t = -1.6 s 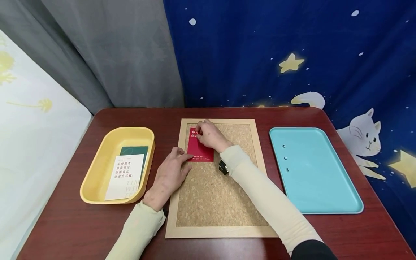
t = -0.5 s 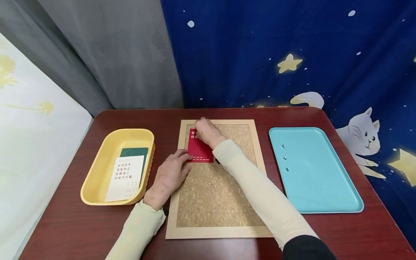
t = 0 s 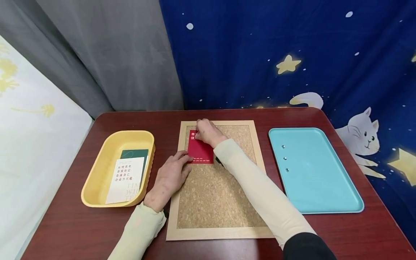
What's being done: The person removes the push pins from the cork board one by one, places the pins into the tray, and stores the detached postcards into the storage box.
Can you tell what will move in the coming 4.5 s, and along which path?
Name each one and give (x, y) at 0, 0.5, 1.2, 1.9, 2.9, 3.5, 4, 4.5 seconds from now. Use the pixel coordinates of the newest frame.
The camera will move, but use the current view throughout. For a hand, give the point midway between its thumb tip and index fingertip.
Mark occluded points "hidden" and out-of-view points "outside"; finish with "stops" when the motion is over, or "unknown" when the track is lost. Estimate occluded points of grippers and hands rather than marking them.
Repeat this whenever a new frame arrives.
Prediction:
small metal push pin: hidden hidden (203, 134) (219, 135) (266, 139) (288, 152) (290, 157) (291, 157)
right hand: (194, 134) (193, 132) (203, 130) (218, 131) (265, 136) (286, 149) (289, 154) (265, 144)

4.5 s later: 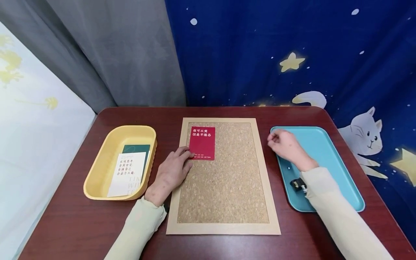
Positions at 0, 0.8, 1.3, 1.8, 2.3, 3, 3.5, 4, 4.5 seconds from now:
red postcard with white text: (203, 143) (203, 143) (203, 143) (203, 143) (202, 143) (204, 144) (205, 146) (195, 145) (178, 143)
left hand: (189, 160) (188, 160) (189, 160) (189, 160) (189, 160) (189, 160) (189, 159) (176, 151) (158, 151)
right hand: (266, 141) (221, 137) (216, 131) (211, 128) (207, 130) (211, 128) (212, 130) (204, 129) (191, 126)

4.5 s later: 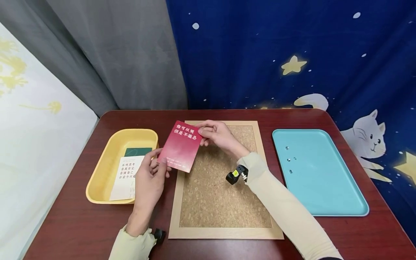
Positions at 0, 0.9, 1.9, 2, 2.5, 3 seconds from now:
red postcard with white text: (181, 147) (153, 150) (131, 156) (129, 157) (126, 160) (125, 166)
left hand: (160, 155) (130, 162) (107, 168) (106, 170) (104, 175) (104, 178)
right hand: (193, 129) (167, 132) (145, 138) (144, 139) (137, 142) (134, 146)

